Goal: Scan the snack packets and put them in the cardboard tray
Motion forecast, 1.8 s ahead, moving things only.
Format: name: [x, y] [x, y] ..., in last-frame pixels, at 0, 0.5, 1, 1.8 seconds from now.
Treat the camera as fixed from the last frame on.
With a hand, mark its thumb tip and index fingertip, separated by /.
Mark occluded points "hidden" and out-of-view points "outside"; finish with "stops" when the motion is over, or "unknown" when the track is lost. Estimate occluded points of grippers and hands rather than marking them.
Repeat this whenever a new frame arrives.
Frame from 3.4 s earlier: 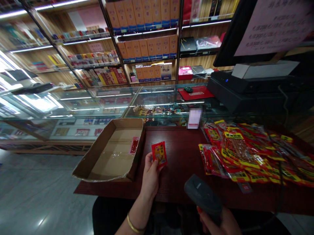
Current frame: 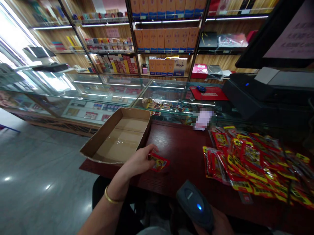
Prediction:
black barcode scanner: hidden hidden [197, 205] [186, 195]
small red snack packet: [158, 162] [156, 164] [157, 165] [164, 171]
left hand: [151, 163]/[159, 156] [152, 157]/[158, 156] [154, 157]/[159, 157] [164, 162]/[170, 165]

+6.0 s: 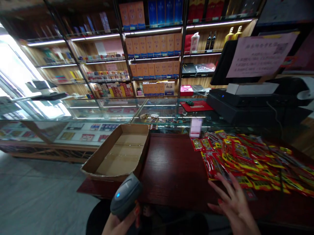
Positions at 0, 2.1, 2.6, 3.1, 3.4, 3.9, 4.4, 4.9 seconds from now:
small red snack packet: [241, 151] [242, 148] [218, 138] [177, 149] stops
right hand: [226, 193]/[229, 175] [251, 146]/[254, 148] [225, 141]/[229, 136] [180, 153]/[179, 154] [180, 154]/[179, 156] stops

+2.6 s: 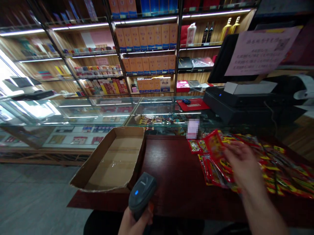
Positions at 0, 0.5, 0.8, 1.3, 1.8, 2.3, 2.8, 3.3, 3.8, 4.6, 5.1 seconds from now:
black barcode scanner: hidden hidden [155, 193] [156, 193] [158, 194] [159, 194] [159, 193] [161, 186] [151, 182] [148, 181] [148, 180]
small red snack packet: [216, 146] [173, 156] [174, 156] [174, 156] [174, 156] [173, 157] [174, 157] [173, 156] [176, 158] [132, 145] [131, 146]
right hand: [224, 149]/[227, 142] [177, 160]/[176, 160] [177, 161]/[176, 162] [178, 161]/[177, 161] [177, 162]/[177, 162] [177, 162]/[177, 162] [177, 162]/[177, 162] [177, 162]/[176, 161] [181, 159]/[180, 158] [139, 133]/[139, 129] [182, 133]/[186, 127]

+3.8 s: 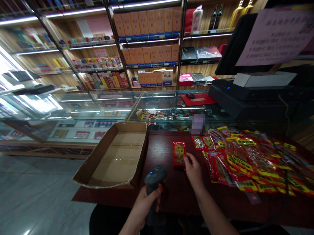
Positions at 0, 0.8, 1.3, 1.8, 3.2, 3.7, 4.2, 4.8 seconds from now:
black barcode scanner: [155, 179] [151, 177] [152, 177] [153, 177] [162, 183] [162, 183] [154, 183] [151, 186]
small red snack packet: [179, 153] [134, 140] stops
long clear and yellow snack packet: [253, 155] [253, 155] [253, 155] [252, 151] [185, 149] [183, 149] [157, 131] [131, 136]
left hand: [162, 186]/[160, 190] [156, 185]/[156, 194] [158, 185]/[157, 189] [161, 184]/[158, 190] [173, 192]/[167, 200] [172, 192]/[167, 200] [161, 190]/[160, 199] [160, 190]/[158, 200]
right hand: [185, 156]/[184, 154] [141, 128]/[140, 125] [186, 128]/[191, 122] [246, 148]/[255, 148] [189, 152]/[190, 151] [188, 152]/[189, 152] [159, 132]/[159, 129] [125, 146]/[127, 142]

